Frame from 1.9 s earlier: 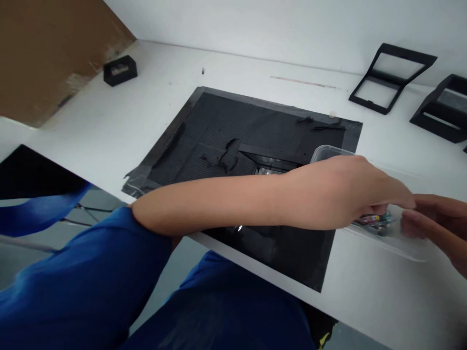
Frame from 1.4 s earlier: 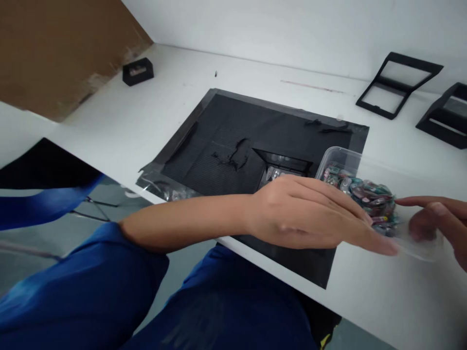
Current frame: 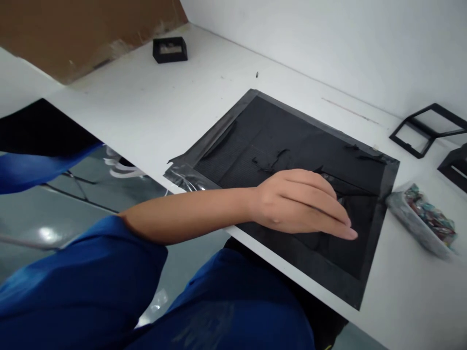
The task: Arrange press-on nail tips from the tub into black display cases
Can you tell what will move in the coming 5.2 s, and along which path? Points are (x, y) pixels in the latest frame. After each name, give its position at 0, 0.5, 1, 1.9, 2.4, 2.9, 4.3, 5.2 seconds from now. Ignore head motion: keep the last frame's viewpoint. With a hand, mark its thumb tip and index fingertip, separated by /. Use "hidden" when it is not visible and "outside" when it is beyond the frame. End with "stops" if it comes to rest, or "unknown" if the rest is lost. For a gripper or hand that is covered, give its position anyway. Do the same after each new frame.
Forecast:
clear plastic tub of nail tips: hidden (426, 215) (426, 215) (426, 215) (426, 215) (426, 215) (386, 254) (387, 257)
left hand: (343, 241)/(337, 252) (332, 265)/(341, 276) (340, 261)/(348, 263) (318, 321)/(314, 276) (320, 311)/(316, 278) (290, 335)/(323, 276) (375, 239)/(385, 241) (371, 248)/(361, 255)

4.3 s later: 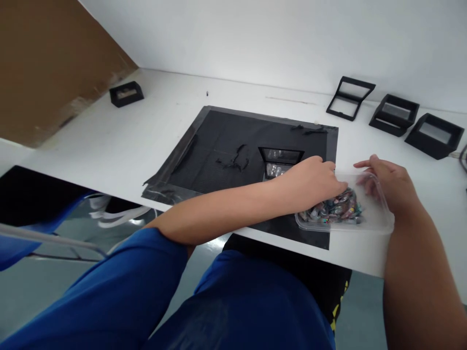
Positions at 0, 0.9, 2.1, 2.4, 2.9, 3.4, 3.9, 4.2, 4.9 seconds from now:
clear plastic tub of nail tips: (346, 203) (348, 205) (372, 216) (349, 208) (350, 184) (351, 150) stops
silvery press-on nail tip: hidden hidden hidden (291, 164) (285, 190) (290, 191) (297, 180) (294, 183) (288, 192)
left hand: (323, 190)/(334, 190) (322, 198)/(318, 207) (343, 208)/(328, 213) (288, 168)/(280, 177) (279, 199)/(275, 202) (287, 197)/(281, 201) (290, 185)/(286, 188) (290, 185)/(287, 190) (294, 196)/(283, 199)
right hand: (367, 155)/(355, 167) (365, 155)/(355, 166) (387, 150)/(366, 163) (358, 178)/(362, 175) unknown

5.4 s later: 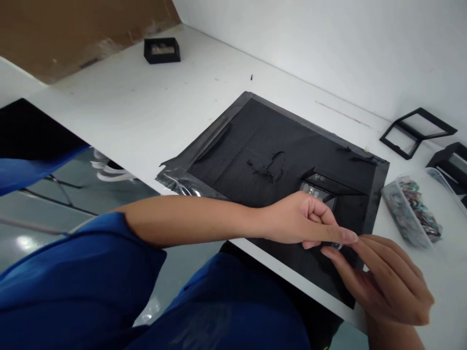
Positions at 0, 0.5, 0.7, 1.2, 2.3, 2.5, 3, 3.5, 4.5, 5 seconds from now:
clear plastic tub of nail tips: (422, 207) (422, 207) (422, 207) (422, 207) (422, 207) (452, 250) (455, 258) (463, 328) outside outside
silvery press-on nail tip: (335, 246) (347, 218) (330, 205) (328, 205) hidden hidden hidden hidden hidden hidden
left hand: (368, 254)/(329, 246) (349, 180)/(332, 216) (326, 151)/(315, 193) (332, 156)/(326, 136) (338, 185)/(338, 159) (339, 190)/(341, 173) (340, 193)/(349, 167) outside/(417, 326) (423, 268)/(413, 264) (423, 277)/(412, 281)
right hand: (328, 244)/(344, 245) (338, 226)/(349, 210) (324, 213)/(331, 202) (332, 215)/(335, 205) (446, 280)/(454, 275) (438, 278)/(456, 273) (445, 290)/(449, 279) outside outside outside

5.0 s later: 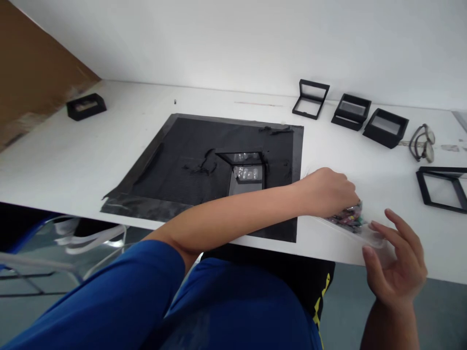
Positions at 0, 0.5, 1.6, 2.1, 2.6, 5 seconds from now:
clear plastic tub of nail tips: (349, 218) (347, 218) hidden hidden (353, 207) hidden
grey and orange press-on nail tip: hidden (380, 192) (230, 193) (242, 199) (250, 204) (231, 188)
left hand: (338, 198)/(336, 206) (364, 188)/(375, 194) (217, 199)/(222, 211) (217, 202)/(219, 202) (241, 206)/(243, 215) (233, 194)/(227, 198)

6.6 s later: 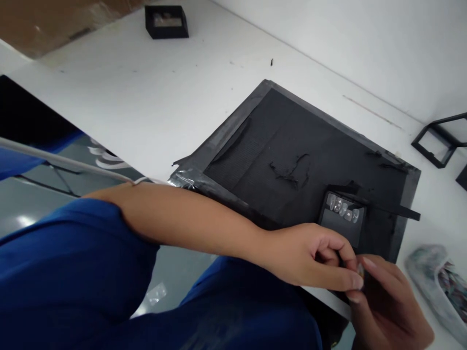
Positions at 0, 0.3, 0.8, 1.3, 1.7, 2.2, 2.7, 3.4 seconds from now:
grey and orange press-on nail tip: (360, 272) (372, 275) (332, 232) (330, 225) stops
left hand: (374, 311)/(350, 285) (380, 286)/(337, 289) (382, 282)/(308, 287) (355, 333)/(304, 269) outside/(374, 281) (358, 276)/(326, 291) (324, 271)/(395, 218) outside/(391, 228)
right hand: (342, 281)/(368, 266) (358, 281)/(375, 259) (330, 241)/(332, 223) (329, 235)/(329, 220) (334, 246)/(334, 224) (332, 246)/(342, 219) (335, 247)/(334, 239) (333, 249)/(331, 238)

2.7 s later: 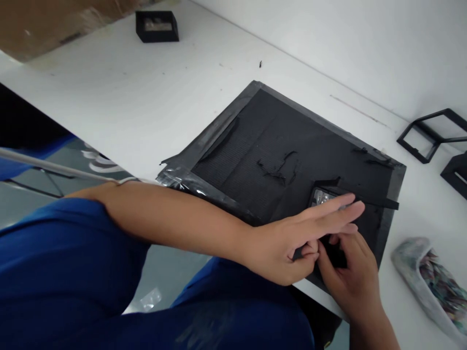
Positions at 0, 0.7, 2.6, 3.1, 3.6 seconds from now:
clear plastic tub of nail tips: (433, 284) (433, 284) hidden hidden (380, 259)
left hand: (307, 265)/(365, 206) outside/(366, 218) (299, 283)/(383, 254) (331, 323)/(350, 343) (453, 289)/(414, 274)

